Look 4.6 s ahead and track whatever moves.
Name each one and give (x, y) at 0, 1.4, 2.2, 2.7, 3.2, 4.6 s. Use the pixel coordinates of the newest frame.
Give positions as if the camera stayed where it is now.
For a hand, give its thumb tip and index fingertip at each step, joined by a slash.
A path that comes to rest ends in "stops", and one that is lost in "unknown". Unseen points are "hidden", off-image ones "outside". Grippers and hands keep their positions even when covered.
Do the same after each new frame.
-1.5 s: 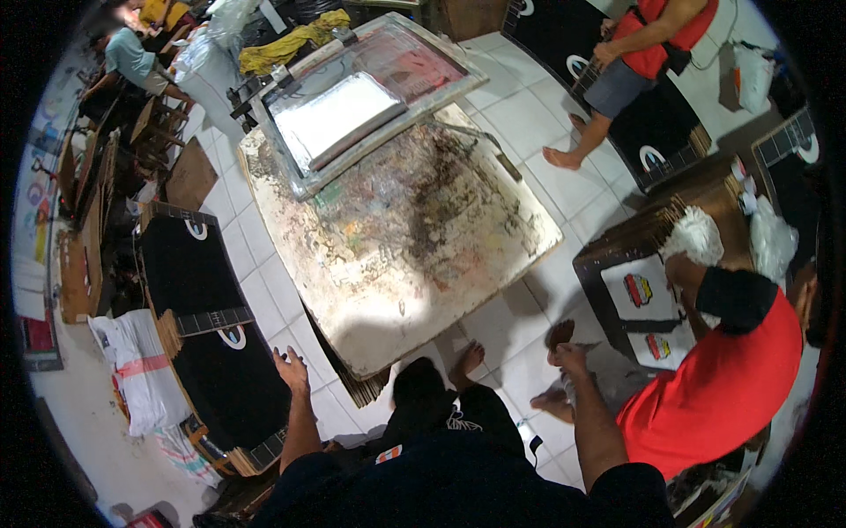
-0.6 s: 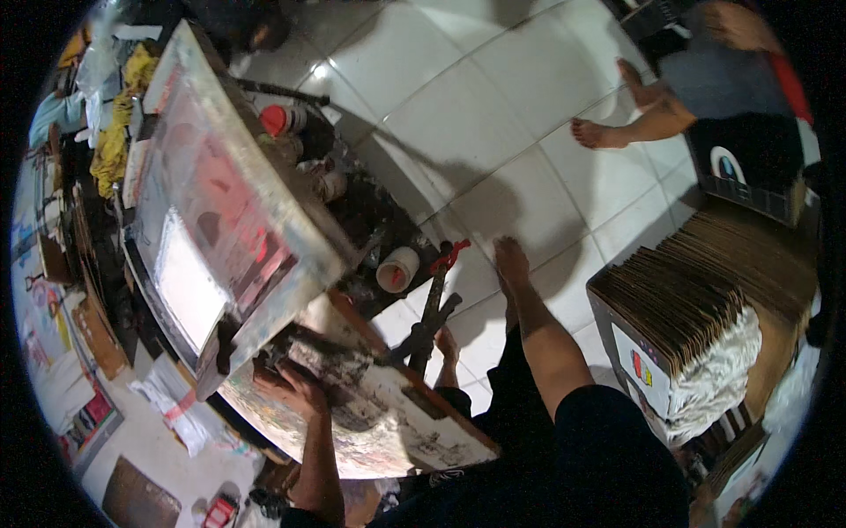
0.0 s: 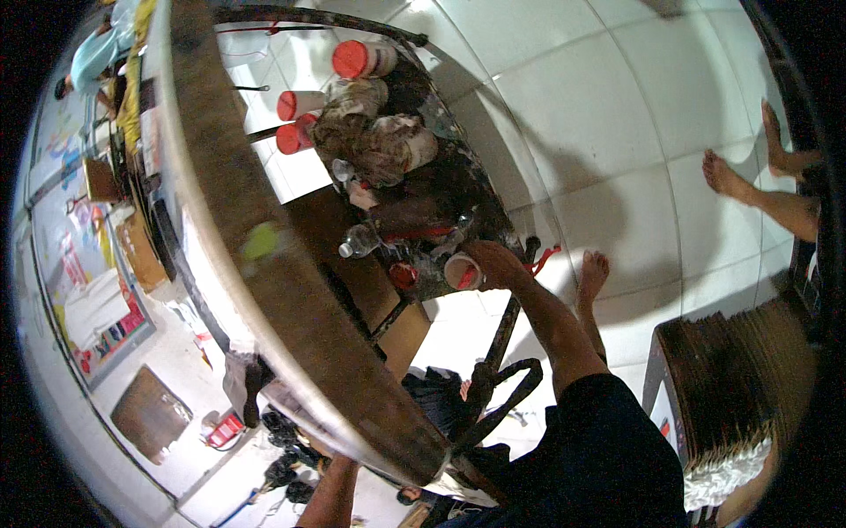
white ink tub: (465, 271) (240, 442) (207, 402) (196, 355) (193, 355) (211, 405)
pink spatula: (468, 277) (220, 503) (182, 451) (135, 411) (183, 228) (118, 379)
left hand: (322, 408)/(287, 401) (264, 459)/(205, 435) (229, 414)/(173, 404) (221, 373)/(173, 367) (208, 366)/(181, 366) (257, 483)/(176, 381)
right hand: (478, 291)/(462, 250) (235, 509)/(205, 495) (164, 452)/(171, 439) (113, 429)/(121, 406) (176, 239)/(180, 214) (201, 508)/(106, 424)

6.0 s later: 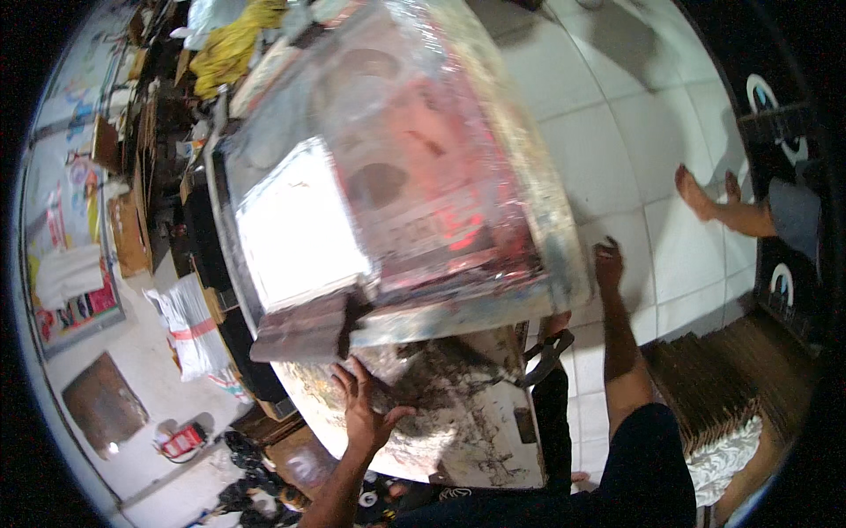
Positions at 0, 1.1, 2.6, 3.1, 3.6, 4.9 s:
hinged screen printing frame: (383, 185) (231, 63) outside outside outside outside
dark wooden squeegee: (307, 330) (67, 261) hidden (37, 175) hidden hidden
board with black eye-print fabric: hidden hidden (274, 325) (182, 449) (294, 336) (375, 342)
left hand: (416, 412)/(352, 358) (225, 287)/(236, 267) (295, 398)/(295, 396) (227, 477)/(210, 474) (438, 468)/(421, 453) (333, 428)/(324, 421)
right hand: (592, 247)/(601, 235) (78, 299)/(53, 239) unknown

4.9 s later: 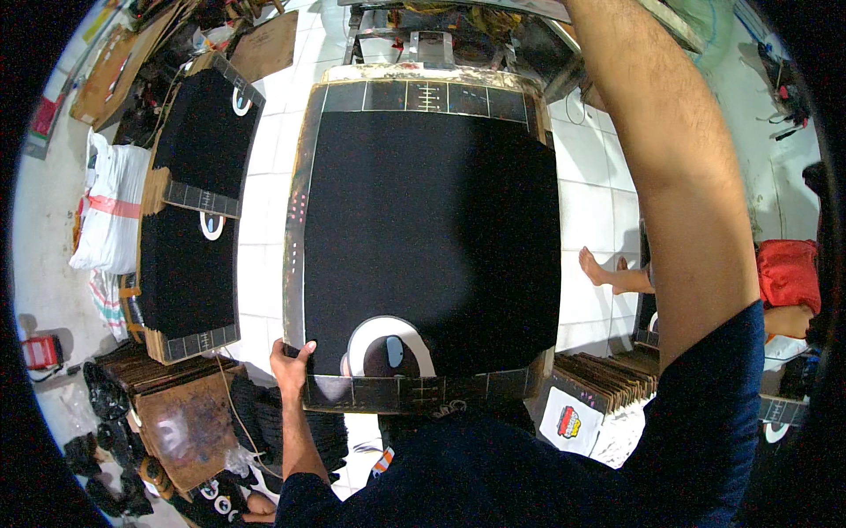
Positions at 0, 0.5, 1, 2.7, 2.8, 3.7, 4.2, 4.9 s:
hinged screen printing frame: (562, 11) (553, 1) outside (465, 115) stops
dark wooden squeegee: hidden hidden hidden (455, 100) (455, 103) (458, 125) (456, 155) (460, 129)
board with black eye-print fabric: (426, 240) (425, 238) (426, 228) (421, 212) stops
left hand: (312, 344)/(293, 339) (313, 335)/(290, 334) (322, 328)/(292, 329) (399, 218)/(356, 175) (399, 218)/(356, 176) (396, 215)/(357, 171) (397, 214)/(356, 169) (400, 200)/(348, 167)

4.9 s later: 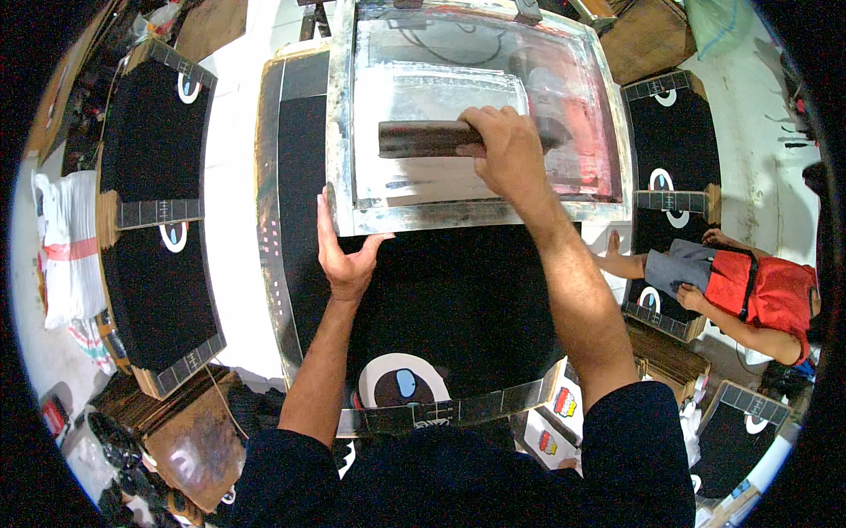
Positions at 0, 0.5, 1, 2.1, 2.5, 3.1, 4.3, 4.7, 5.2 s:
hinged screen printing frame: (476, 116) (466, 111) (473, 107) hidden hidden outside outside outside outside
dark wooden squeegee: (469, 137) (452, 68) (468, 204) hidden hidden hidden hidden hidden hidden
board with black eye-print fabric: hidden hidden hidden (296, 325) (293, 285) (203, 275) (364, 226) (437, 248) (412, 260)
left hand: (390, 230)/(318, 197) (388, 233)/(318, 200) (389, 228)/(326, 195) (291, 354)/(294, 351) (284, 373)/(281, 368) (163, 301)/(160, 297) (252, 387)/(271, 395) (286, 373)/(298, 381) (313, 388)/(281, 389)
right hand: (471, 146)/(465, 122) (450, 74)/(449, 47) (478, 220)/(468, 193) unknown

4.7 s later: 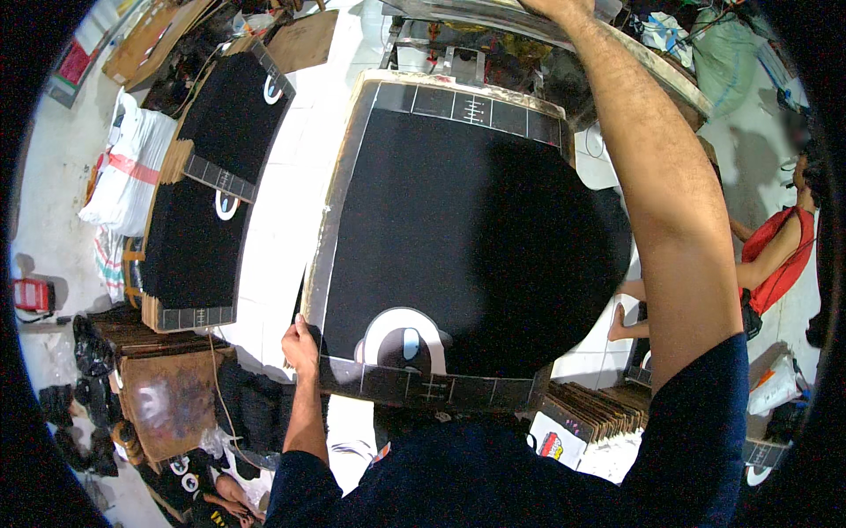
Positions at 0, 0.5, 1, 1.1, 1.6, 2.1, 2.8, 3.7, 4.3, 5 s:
hinged screen printing frame: (562, 29) (559, 25) (575, 36) (569, 32) (537, 15) (489, 118) (492, 131) (495, 133) (495, 134) (485, 127)
dark wooden squeegee: hidden hidden hidden hidden outside (476, 161) (484, 122) (478, 171) (483, 151) (481, 98)
board with black eye-print fabric: (456, 244) (435, 247) (439, 239) (440, 239) (442, 224) (437, 214) stops
left hand: (299, 316)/(305, 333) (319, 332)/(287, 331) (321, 320)/(286, 320) (323, 318)/(287, 318) (350, 254)/(310, 238) (380, 178)/(384, 190) (420, 214)/(382, 167) (419, 209)/(382, 163) (417, 205)/(388, 164) (421, 206)/(390, 163)
right hand: outside outside outside outside outside (466, 173)/(480, 156) (482, 122)/(481, 118) (481, 179)/(476, 163) (482, 158)/(480, 143) (480, 106)/(481, 91)

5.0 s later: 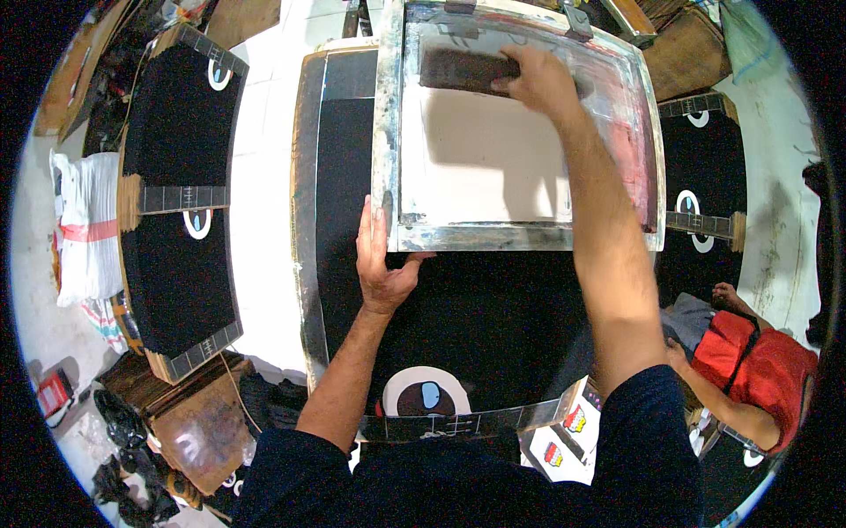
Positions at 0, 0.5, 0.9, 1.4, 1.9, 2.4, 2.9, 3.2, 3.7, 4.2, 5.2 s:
hinged screen printing frame: (516, 129) (525, 136) (732, 66) (706, 4) outside outside outside outside outside (698, 18) outside
dark wooden squeegee: (500, 74) (510, 228) hidden hidden hidden hidden hidden hidden hidden hidden hidden
board with black eye-print fabric: hidden hidden hidden (320, 292) (292, 243) (210, 300) (370, 286) (398, 216) (501, 253) (455, 276) (455, 259)
left hand: (431, 250)/(380, 206) (429, 243)/(375, 194) (288, 162)/(231, 134) (311, 332)/(306, 326) (273, 370)/(268, 364) (167, 313)/(159, 308) (521, 418)/(528, 385) (262, 341)/(269, 350) (321, 350)/(334, 362) (329, 383)/(307, 380) (342, 356)/(302, 352)
right hand: (499, 86)/(499, 63) (512, 243)/(520, 211) unknown

